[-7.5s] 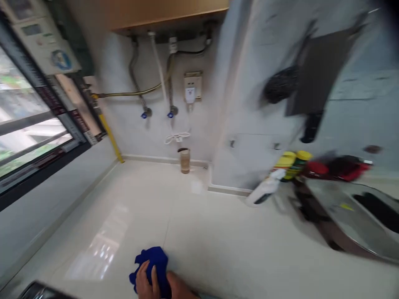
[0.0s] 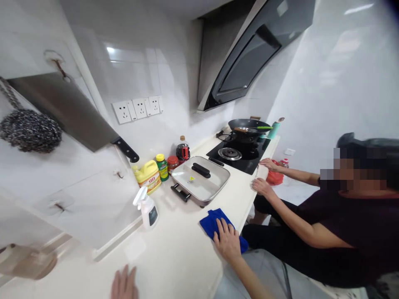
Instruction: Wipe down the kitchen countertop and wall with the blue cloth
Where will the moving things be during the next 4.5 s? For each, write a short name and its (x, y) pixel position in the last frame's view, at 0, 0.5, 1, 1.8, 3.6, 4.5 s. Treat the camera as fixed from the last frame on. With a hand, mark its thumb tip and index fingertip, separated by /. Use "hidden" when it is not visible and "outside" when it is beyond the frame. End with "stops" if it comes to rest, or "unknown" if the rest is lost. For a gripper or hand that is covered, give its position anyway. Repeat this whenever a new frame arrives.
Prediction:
blue cloth: (221, 230) (221, 237) (170, 290) outside outside outside
right hand: (219, 232)/(219, 219) (214, 238)/(216, 224) (160, 296)/(159, 271) outside outside (185, 298)/(182, 281)

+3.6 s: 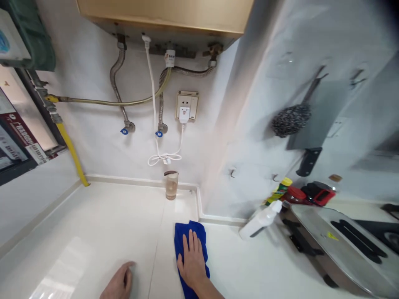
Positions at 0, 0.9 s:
blue cloth: (191, 253) (201, 291)
right hand: (177, 255)/(183, 234) outside

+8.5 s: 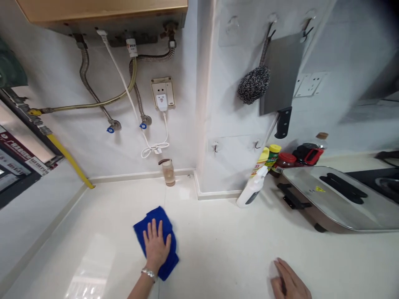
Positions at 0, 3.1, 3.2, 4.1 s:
blue cloth: (156, 241) hidden (106, 212) (202, 242)

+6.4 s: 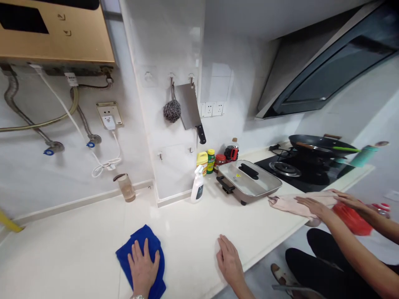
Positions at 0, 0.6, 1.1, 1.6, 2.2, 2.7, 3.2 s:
blue cloth: (142, 260) (153, 255) (201, 262) outside outside outside outside
left hand: (153, 253)/(145, 242) (164, 259)/(157, 244) (213, 288)/(209, 258) outside/(125, 289) outside unknown
right hand: (221, 252)/(218, 240) (220, 252)/(217, 240) (222, 250)/(218, 239) (224, 257)/(221, 245) stops

